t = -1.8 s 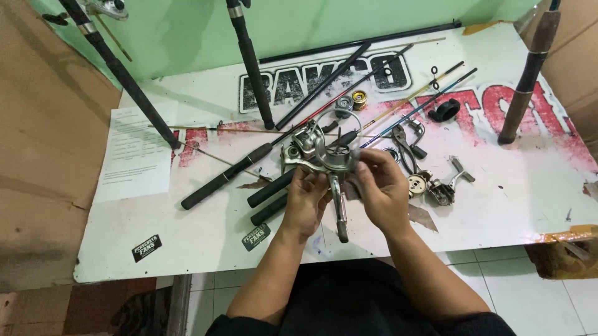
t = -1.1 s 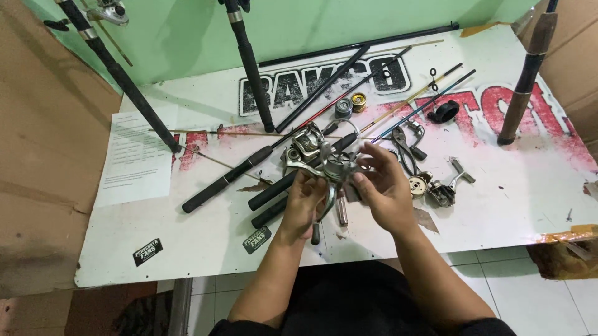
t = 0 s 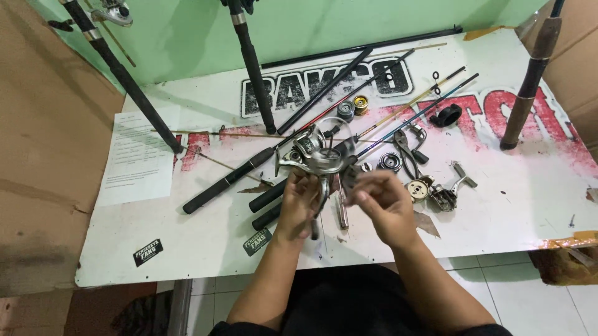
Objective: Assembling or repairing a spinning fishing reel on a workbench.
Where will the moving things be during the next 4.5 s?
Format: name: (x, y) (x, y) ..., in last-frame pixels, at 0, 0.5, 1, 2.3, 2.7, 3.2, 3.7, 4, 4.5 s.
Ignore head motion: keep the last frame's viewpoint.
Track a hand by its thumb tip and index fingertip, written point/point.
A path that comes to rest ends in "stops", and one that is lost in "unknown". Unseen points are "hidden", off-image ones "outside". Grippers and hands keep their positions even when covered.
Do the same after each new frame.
silver spinning reel body with crank: (326, 163) (337, 176) (334, 171) (309, 174) (293, 182) (301, 181) (306, 185) (317, 191) (318, 189)
black reel spool: (389, 162) (389, 162) (389, 162) (389, 162) (389, 162) (389, 162) (390, 172) (388, 176) (380, 170)
left hand: (316, 175)/(309, 177) (329, 184)/(324, 185) (324, 179)/(318, 179) (303, 182)/(306, 175) (285, 186)/(296, 176) (285, 184)/(302, 177) (290, 185)/(310, 179) (308, 191)/(304, 179) (314, 192)/(306, 176)
right hand: (354, 195)/(358, 174) (339, 193)/(355, 154) (357, 179)/(367, 152) (371, 183)/(374, 169) (412, 182)/(416, 174) (392, 184)/(398, 166) (386, 185)/(394, 162) (368, 172)/(372, 156) (364, 180)/(364, 165)

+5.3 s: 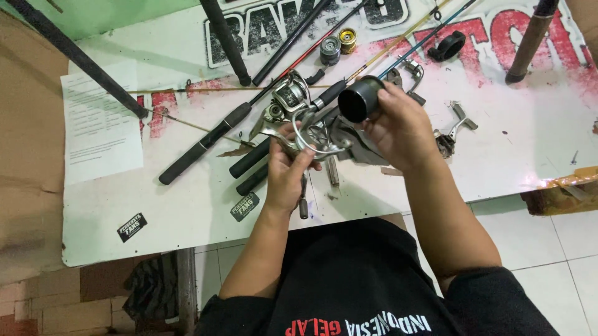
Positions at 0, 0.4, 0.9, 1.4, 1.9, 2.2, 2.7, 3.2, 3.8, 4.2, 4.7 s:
silver spinning reel body with crank: (312, 142) (317, 144) (313, 144) (313, 145) (313, 144) (308, 139) (283, 141) (290, 146) (304, 152) stops
black reel spool: (361, 99) (342, 115) (333, 123) (332, 128) (328, 133) (321, 129) (283, 121) (293, 130) (315, 136) (320, 141) (319, 140)
small round drag knob: (361, 114) (361, 114) (361, 114) (361, 114) (361, 114) (361, 114) (361, 114) (361, 114) (342, 118) (335, 129) (330, 133)
left hand: (311, 149)/(297, 126) (320, 148)/(305, 125) (313, 146)/(300, 124) (309, 147)/(303, 124) (313, 150)/(302, 119) (313, 148)/(303, 115) (269, 137)/(282, 129) (283, 140)/(283, 126) (309, 150)/(294, 124) (313, 155)/(299, 128) (315, 156)/(300, 129)
right hand: (386, 94)/(369, 79) (361, 108)/(343, 87) (333, 135)/(334, 96) (334, 142)/(329, 104) (329, 151)/(332, 111) (331, 141)/(330, 113) (390, 111)/(391, 98) (365, 116)/(365, 105) (346, 125)/(339, 103) (343, 132)/(335, 120) (342, 133)/(329, 124)

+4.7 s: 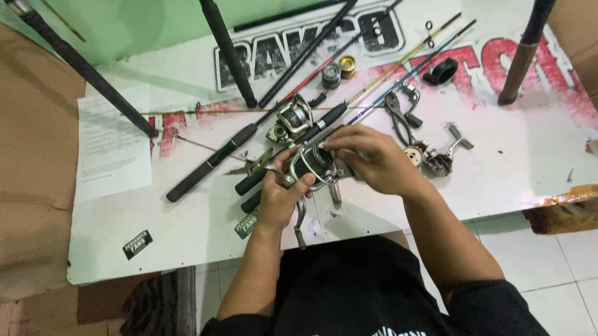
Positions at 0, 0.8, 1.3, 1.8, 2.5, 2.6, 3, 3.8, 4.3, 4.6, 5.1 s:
right hand: (337, 154)/(325, 146) (337, 165)/(327, 155) (335, 176)/(330, 153) (337, 173)/(325, 160) (335, 171)/(327, 150) (336, 171)/(328, 156) (339, 172)/(330, 161) (336, 167)/(326, 160) stops

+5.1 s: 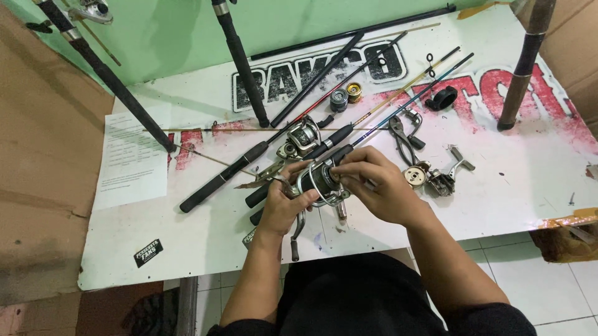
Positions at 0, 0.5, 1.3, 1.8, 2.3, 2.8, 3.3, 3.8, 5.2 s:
left hand: (318, 192)/(310, 163) (299, 174)/(309, 162) (311, 186)/(308, 168) (311, 185)/(308, 168) (309, 185)/(308, 170) (314, 186)/(311, 168) (316, 188)/(312, 170) (315, 187)/(311, 169) (313, 176)/(311, 161)

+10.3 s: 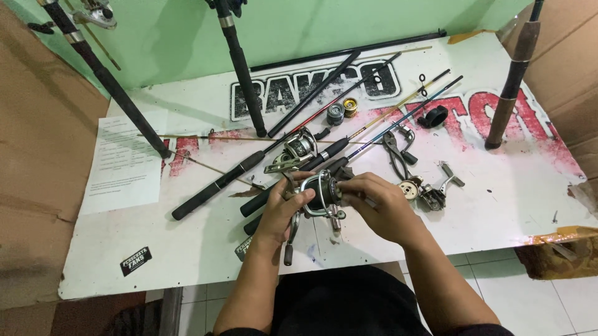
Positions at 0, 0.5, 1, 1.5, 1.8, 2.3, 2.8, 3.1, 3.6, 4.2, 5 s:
silver spinning reel body with crank: (309, 195) (310, 196) (309, 195) (309, 196) (308, 195) (309, 194) (310, 193) (310, 195) (312, 195) (304, 178) (326, 181)
black reel spool: (324, 191) (326, 192) (325, 192) (325, 192) (324, 191) (324, 190) (324, 190) (325, 191) (327, 191) (313, 168) (331, 164)
small round drag knob: (336, 189) (338, 190) (336, 190) (337, 192) (337, 190) (336, 189) (337, 188) (337, 189) (339, 190) (321, 159) (334, 154)
left hand: (313, 189)/(312, 173) (314, 190)/(313, 174) (311, 191)/(310, 174) (313, 192)/(311, 175) (314, 191)/(312, 173) (312, 189)/(310, 174) (312, 191)/(309, 173) (313, 192)/(311, 173) (315, 194)/(311, 174) (292, 164)/(299, 157) (304, 175)/(310, 166)
right hand: (345, 194)/(341, 186) (341, 191)/(340, 186) (344, 197)/(336, 187) (339, 192)/(339, 190) (338, 191)/(339, 189) (339, 191)/(340, 188) (338, 188)/(340, 189) (341, 188)/(343, 193) (341, 188)/(344, 193) (335, 189)/(342, 175) (330, 184)/(341, 166)

